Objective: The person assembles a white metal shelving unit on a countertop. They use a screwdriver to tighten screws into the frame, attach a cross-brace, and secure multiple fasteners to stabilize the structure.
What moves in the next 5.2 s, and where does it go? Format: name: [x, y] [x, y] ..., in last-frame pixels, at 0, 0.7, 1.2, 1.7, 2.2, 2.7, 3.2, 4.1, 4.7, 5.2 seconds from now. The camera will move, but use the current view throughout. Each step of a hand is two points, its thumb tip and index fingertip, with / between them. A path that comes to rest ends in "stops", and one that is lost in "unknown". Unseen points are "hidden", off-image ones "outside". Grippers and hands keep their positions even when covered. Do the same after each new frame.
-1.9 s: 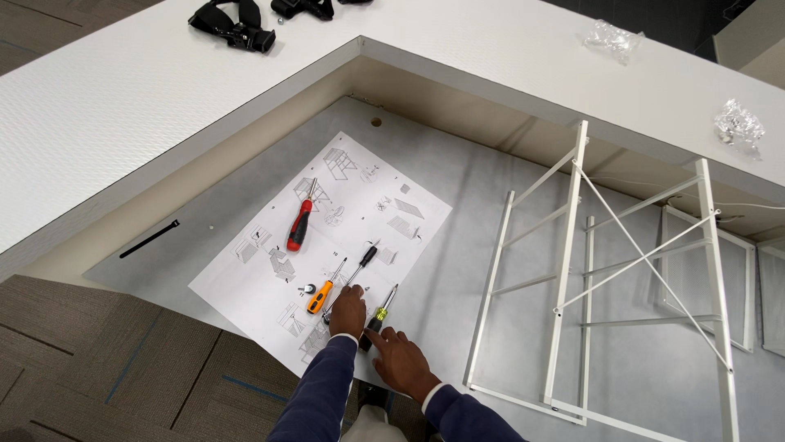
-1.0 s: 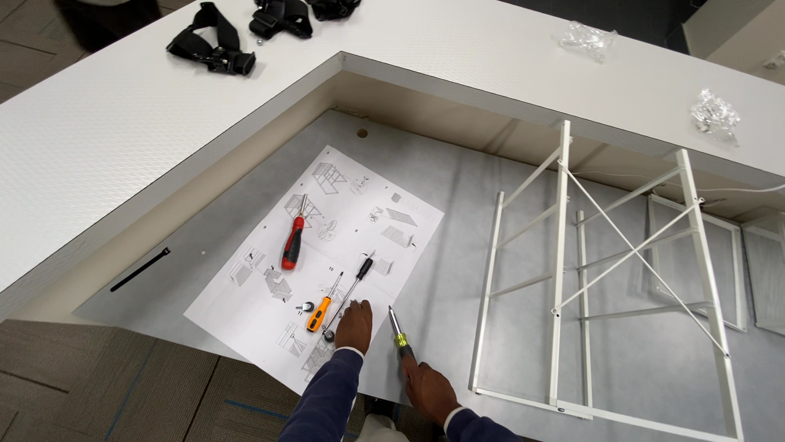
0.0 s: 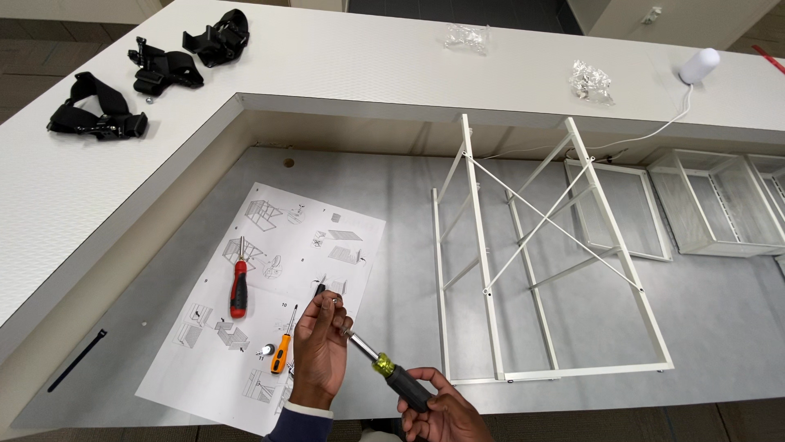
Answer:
black and yellow-green screwdriver: [386, 367] [450, 339] [531, 325] [565, 314] [600, 303] [623, 297] [645, 287] [668, 216] [673, 150] [675, 126]
small metal screw: [342, 330] [401, 285] [473, 272] [518, 269] [533, 263] [544, 263] [551, 266] [608, 205] [595, 162] [602, 158]
left hand: [331, 301]/[333, 297] [397, 286]/[398, 282] [471, 271]/[472, 269] [516, 264]/[516, 270] [530, 259]/[528, 261] [543, 256]/[541, 260] [549, 257]/[545, 261] [610, 203]/[608, 204] [592, 166]/[599, 161] [601, 159]/[605, 156]
right hand: [424, 403]/[408, 378] [494, 387]/[478, 357] [584, 377]/[564, 344] [620, 372]/[602, 338] [649, 353]/[637, 329] [671, 336]/[669, 336] [697, 320]/[695, 319] [719, 231]/[727, 218] [716, 144]/[719, 130] [710, 107]/[713, 88]

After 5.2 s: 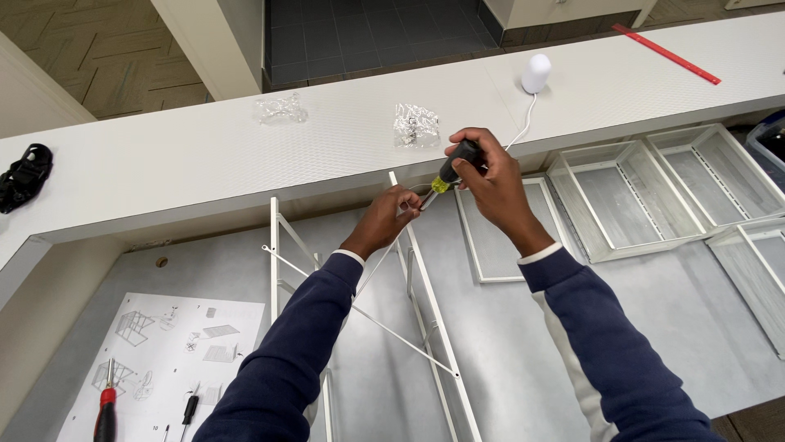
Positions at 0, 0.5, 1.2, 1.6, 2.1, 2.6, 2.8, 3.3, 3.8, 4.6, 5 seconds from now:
black and yellow-green screwdriver: [443, 182] [433, 180] [430, 182] [424, 182] [418, 185] [415, 187] [414, 188] [412, 188] [407, 184] [414, 191] [407, 197]
white X-shaped cross-brace: [355, 304] [355, 304] [355, 304] [355, 304] [355, 304] [346, 308] [346, 307] [351, 307] [354, 304] [356, 315] [362, 320]
right hand: [456, 162]/[453, 141] [444, 157]/[438, 139] [437, 157]/[431, 137] [432, 158]/[424, 138] [421, 164]/[414, 144] [413, 167]/[410, 144] [411, 167]/[409, 147] [405, 167]/[404, 146] [398, 176]/[396, 152] [400, 191]/[409, 170] [399, 186]/[399, 172]

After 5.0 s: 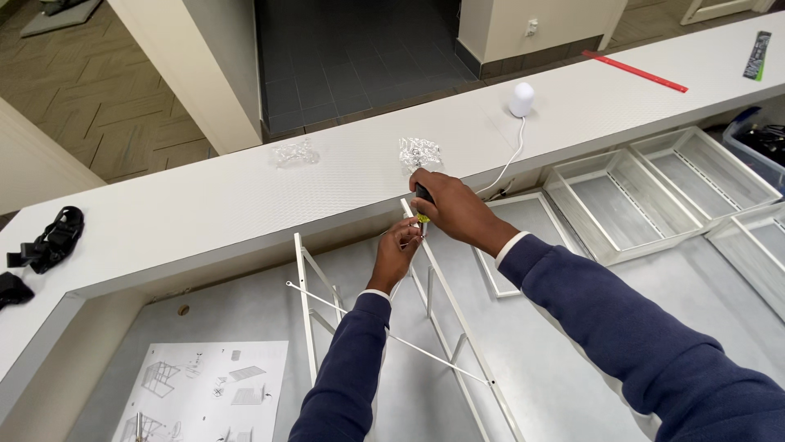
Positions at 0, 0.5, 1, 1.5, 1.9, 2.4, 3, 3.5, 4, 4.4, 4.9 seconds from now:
right hand: [414, 203]/[412, 191] [411, 206]/[405, 188] [411, 205]/[408, 186] [410, 196]/[412, 182] [410, 198]/[407, 182] [411, 197]/[403, 182] [410, 187]/[416, 188] [402, 198]/[401, 190] [409, 196]/[409, 188] [413, 188]/[421, 177] [407, 193]/[427, 179]

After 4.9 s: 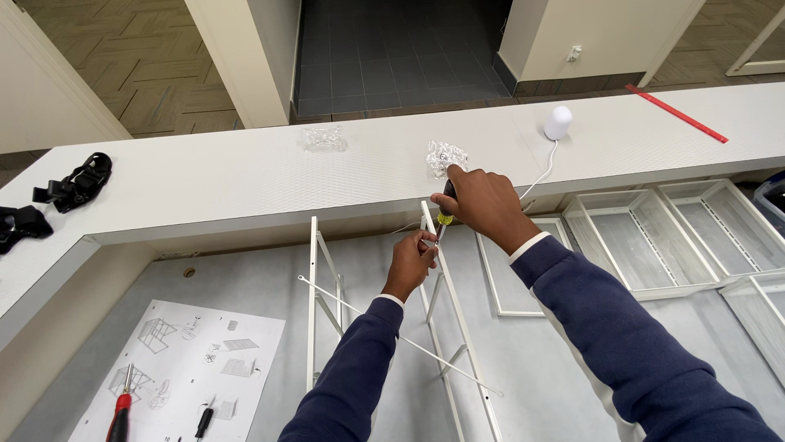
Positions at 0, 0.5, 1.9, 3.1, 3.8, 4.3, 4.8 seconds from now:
black and yellow-green screwdriver: [445, 217] [447, 218] [439, 220] [442, 221] [441, 219] [437, 231] [428, 336]
white X-shaped cross-brace: [404, 338] [402, 338] [403, 336] [394, 326] [378, 323] stops
left hand: [434, 249]/[435, 241] [434, 250]/[435, 242] [435, 250]/[436, 241] [426, 267]/[424, 256] [340, 320]/[350, 307] [257, 399]/[268, 393] outside
right hand: [436, 198]/[458, 188] [441, 197]/[455, 191] [435, 199]/[439, 193] [430, 199]/[453, 196] [433, 206]/[448, 189] [452, 208]/[470, 203] [467, 332]/[465, 323]

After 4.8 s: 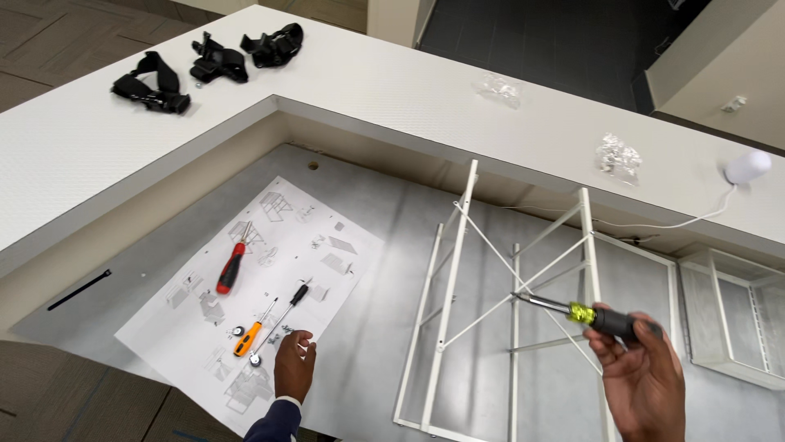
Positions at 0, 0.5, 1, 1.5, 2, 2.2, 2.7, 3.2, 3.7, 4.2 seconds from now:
black and yellow-green screwdriver: [585, 314] [529, 345] [497, 375] [489, 388] [499, 404] [501, 408] [487, 409] [465, 411] [469, 417] [471, 419]
small metal screw: hidden hidden hidden hidden hidden hidden hidden [394, 363] [405, 372] [407, 377]
left hand: [312, 344]/[312, 336] [274, 344]/[279, 337] [282, 337]/[280, 333] [285, 335]/[285, 321] [290, 336]/[292, 330] [283, 338]/[290, 336] [352, 335]/[355, 326] [392, 365]/[398, 356] [402, 373]/[408, 363] [404, 375]/[410, 365]
right hand: [637, 327]/[634, 319] [576, 361]/[579, 356] [544, 394]/[547, 387] [535, 413]/[540, 407] [548, 432]/[553, 427] [548, 437]/[555, 432] [535, 438]/[538, 428] [514, 441]/[514, 428] outside/[516, 435] outside/[516, 438]

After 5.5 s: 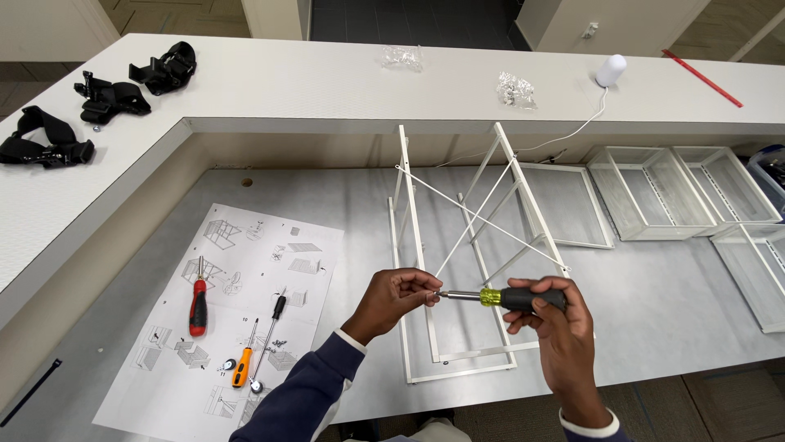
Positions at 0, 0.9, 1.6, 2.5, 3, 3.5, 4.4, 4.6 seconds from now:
black and yellow-green screwdriver: [494, 297] [451, 259] [449, 261] [444, 262] [449, 272] [447, 272] [442, 267] [442, 266]
left hand: [435, 294]/[439, 287] [428, 289]/[435, 278] [430, 287]/[438, 277] [427, 285]/[435, 276] [426, 292]/[432, 283] [423, 288]/[429, 281] [421, 282]/[426, 273] [419, 279]/[427, 268]
right hand: [537, 301]/[536, 294] [457, 236]/[454, 229] [453, 241]/[449, 234] [448, 244]/[444, 236] [456, 262]/[453, 254] [456, 266]/[452, 258] [450, 262]/[447, 254] [450, 260]/[446, 253]

